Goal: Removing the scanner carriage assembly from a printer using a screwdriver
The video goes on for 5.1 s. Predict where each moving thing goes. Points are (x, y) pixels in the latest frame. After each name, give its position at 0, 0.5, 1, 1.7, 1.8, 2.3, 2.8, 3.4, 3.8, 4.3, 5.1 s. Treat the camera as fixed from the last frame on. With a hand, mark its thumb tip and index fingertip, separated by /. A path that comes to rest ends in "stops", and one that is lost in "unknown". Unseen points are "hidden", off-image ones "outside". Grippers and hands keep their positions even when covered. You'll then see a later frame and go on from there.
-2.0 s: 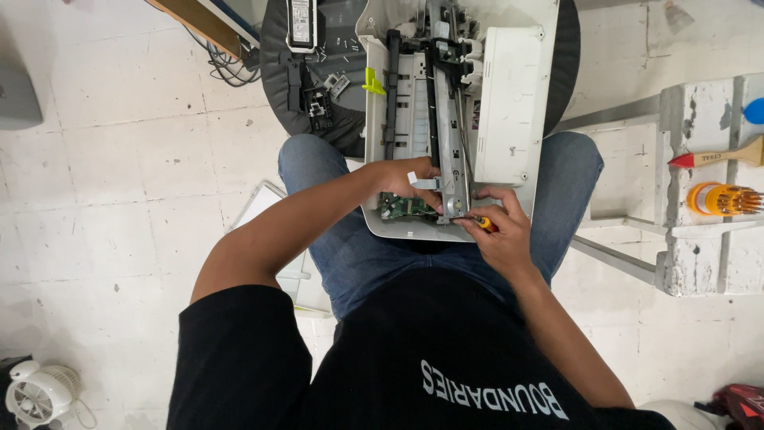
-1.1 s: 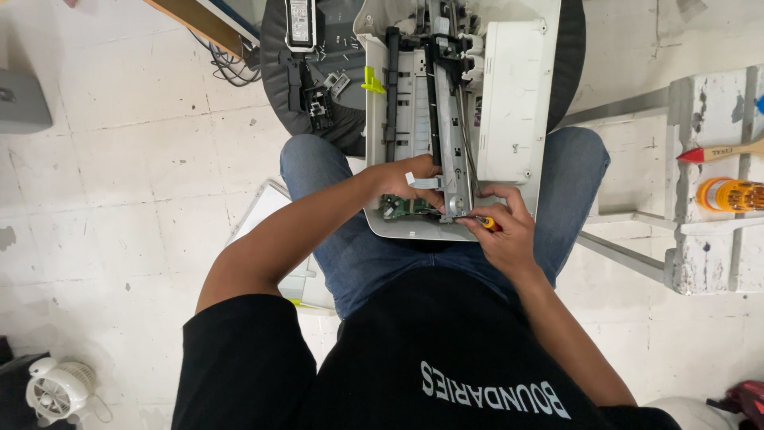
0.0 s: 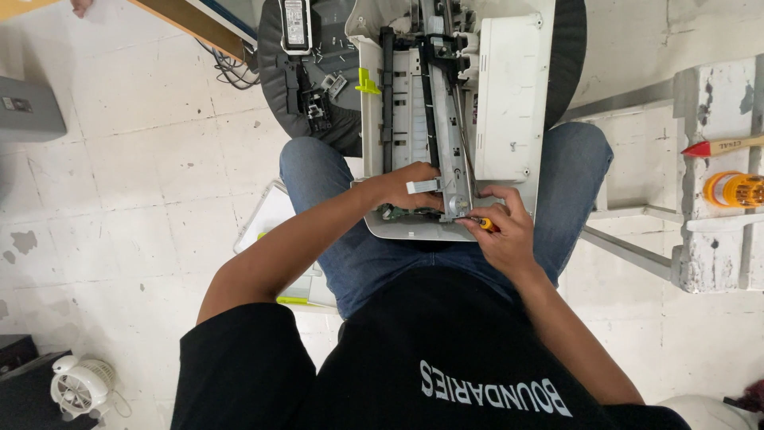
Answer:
small yellow and red screwdriver: (483, 223) (483, 222) (483, 221) (482, 221) (483, 222) (479, 221) (476, 223) (468, 223) (466, 217) (458, 203) (441, 212)
metal rail and carriage assembly: (448, 113) (447, 113) (447, 112) (448, 110) (448, 112) (447, 113) (447, 109) (439, 114) (437, 114) (429, 114) (423, 115)
left hand: (458, 204)/(432, 200) (445, 207)/(435, 177) (446, 207)/(405, 180) (450, 209)/(449, 194) (445, 207)/(447, 195) (446, 202)/(443, 195) (449, 197)/(445, 195) (444, 196)/(440, 193) (441, 199)/(439, 196) (430, 201)/(429, 200) (423, 201)/(423, 203)
right hand: (464, 215)/(472, 215) (462, 214)/(472, 213) (462, 214)/(471, 213) (461, 214)/(470, 211) (461, 214)/(470, 212) (461, 212)/(468, 210) (460, 211)/(464, 209) (463, 222)/(461, 198) (457, 221)/(452, 194) (442, 223)/(454, 183) (432, 223)/(436, 189)

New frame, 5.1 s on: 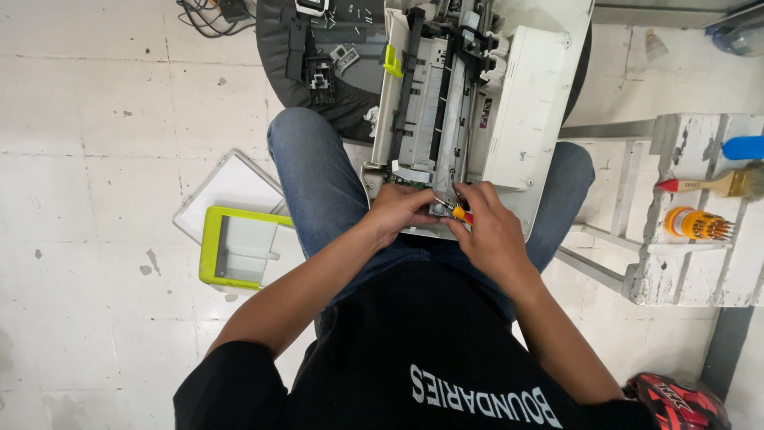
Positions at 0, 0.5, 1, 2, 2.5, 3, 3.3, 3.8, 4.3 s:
small yellow and red screwdriver: (458, 213) (463, 210) (464, 209) (460, 218) (465, 218) (459, 220) (451, 225) (460, 224) (497, 214)
right hand: (447, 222)/(457, 189) (449, 228)/(444, 182) (451, 218)/(452, 197) (451, 219)/(448, 201) (460, 222)/(452, 202) (454, 224)/(454, 199) (455, 228)/(453, 206) (450, 226)/(453, 205) (475, 206)/(480, 196)

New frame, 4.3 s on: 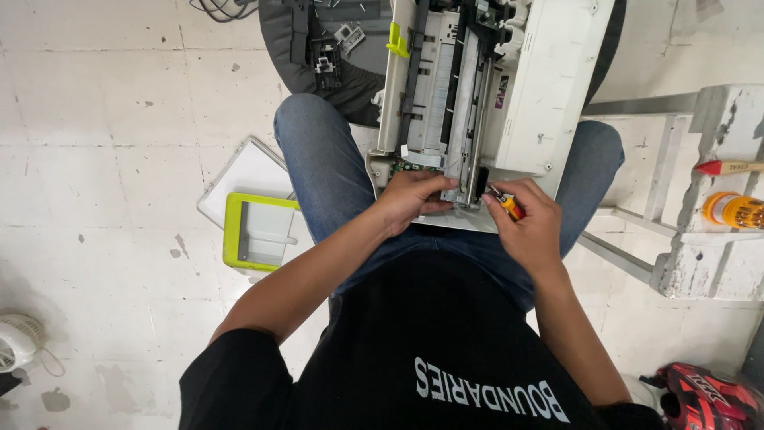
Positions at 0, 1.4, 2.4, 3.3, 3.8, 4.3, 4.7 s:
small yellow and red screwdriver: (509, 204) (489, 141) (505, 158) (512, 175) (469, 191) (474, 188) (480, 195)
metal rail and carriage assembly: (468, 96) (465, 99) (475, 77) (495, 82) stops
left hand: (459, 180)/(450, 181) (446, 201)/(439, 188) (457, 208)/(450, 192) (476, 201)/(475, 183) stops
right hand: (484, 196)/(490, 185) (461, 137)/(477, 150) (469, 147)/(489, 162) (493, 172)/(488, 165) (485, 173)/(481, 177) (488, 177)/(478, 176) (493, 185)/(484, 183)

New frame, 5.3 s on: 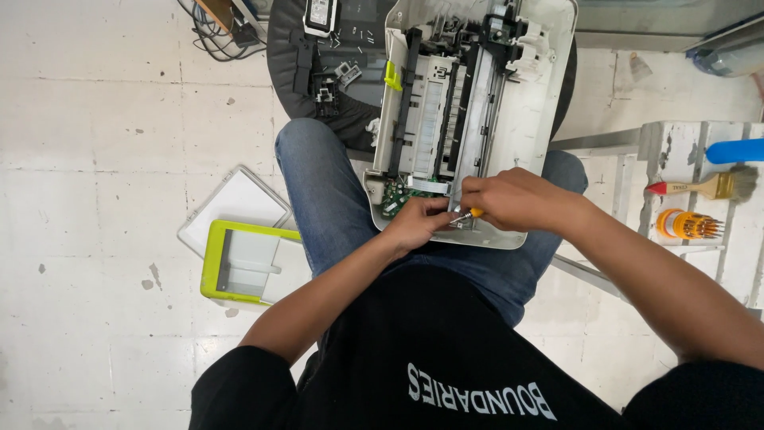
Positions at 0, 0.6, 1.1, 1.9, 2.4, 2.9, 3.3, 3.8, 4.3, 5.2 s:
small yellow and red screwdriver: (473, 214) (455, 218) (453, 225) (487, 187) (487, 148) (468, 183) (466, 191) (464, 202) (467, 230) (473, 238)
right hand: (484, 214)/(472, 210) (477, 212)/(473, 211) (475, 213)/(474, 209) (490, 180)/(467, 166) (473, 152)/(473, 145) (465, 196)/(464, 187) (471, 202)/(464, 186) (468, 210)/(461, 199) (468, 234)/(459, 210) (468, 244)/(462, 219)

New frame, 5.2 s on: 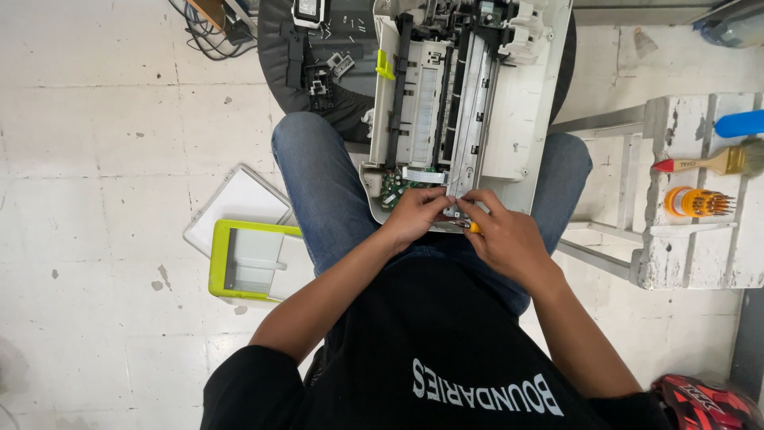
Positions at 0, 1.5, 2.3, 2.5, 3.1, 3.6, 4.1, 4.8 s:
small yellow and red screwdriver: (472, 226) (557, 120) (545, 22) (535, 19) (524, 91) (528, 101) (524, 94) (534, 12)
metal rail and carriage assembly: (474, 105) (474, 97) (467, 91) (461, 89) stops
left hand: (456, 195)/(455, 189) (457, 205)/(447, 192) (457, 201)/(438, 187) (457, 202)/(438, 189) (460, 196)/(449, 183) (462, 197)/(452, 183) (461, 197)/(451, 182) (454, 199)/(435, 184)
right hand: (466, 233)/(459, 207) (530, 112)/(542, 93) (512, 61)/(522, 0) (506, 56)/outside (499, 122)/(500, 67) (497, 135)/(498, 82) (496, 129)/(496, 76) (498, 52)/outside

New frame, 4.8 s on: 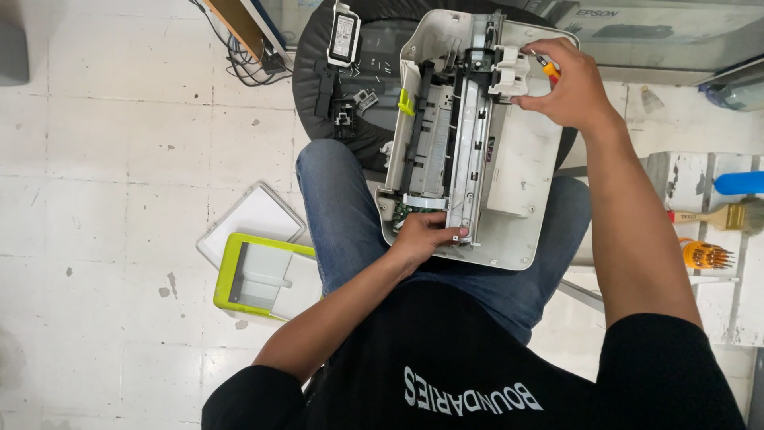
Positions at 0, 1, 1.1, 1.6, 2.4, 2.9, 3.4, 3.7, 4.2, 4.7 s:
small yellow and red screwdriver: (549, 69) (531, 191) (533, 190) (545, 88) (536, 163) (536, 181) (555, 30) (532, 16) (522, 25) (524, 23)
left hand: (466, 230)/(449, 215) (474, 228)/(465, 214) (474, 229)/(464, 215) (470, 229)/(454, 216) (473, 231)/(463, 217) (468, 228)/(460, 213) (467, 229)/(452, 215) (467, 229)/(449, 216) (465, 231)/(461, 220) (466, 231)/(461, 221)
right hand: (515, 100)/(525, 50) (506, 218)/(512, 173) (507, 217)/(513, 170) (518, 120)/(525, 70) (511, 189)/(518, 143) (508, 188)/(527, 149) (527, 32)/(531, 31) (511, 27)/(516, 16) (493, 35)/(506, 18) (493, 35)/(505, 9)

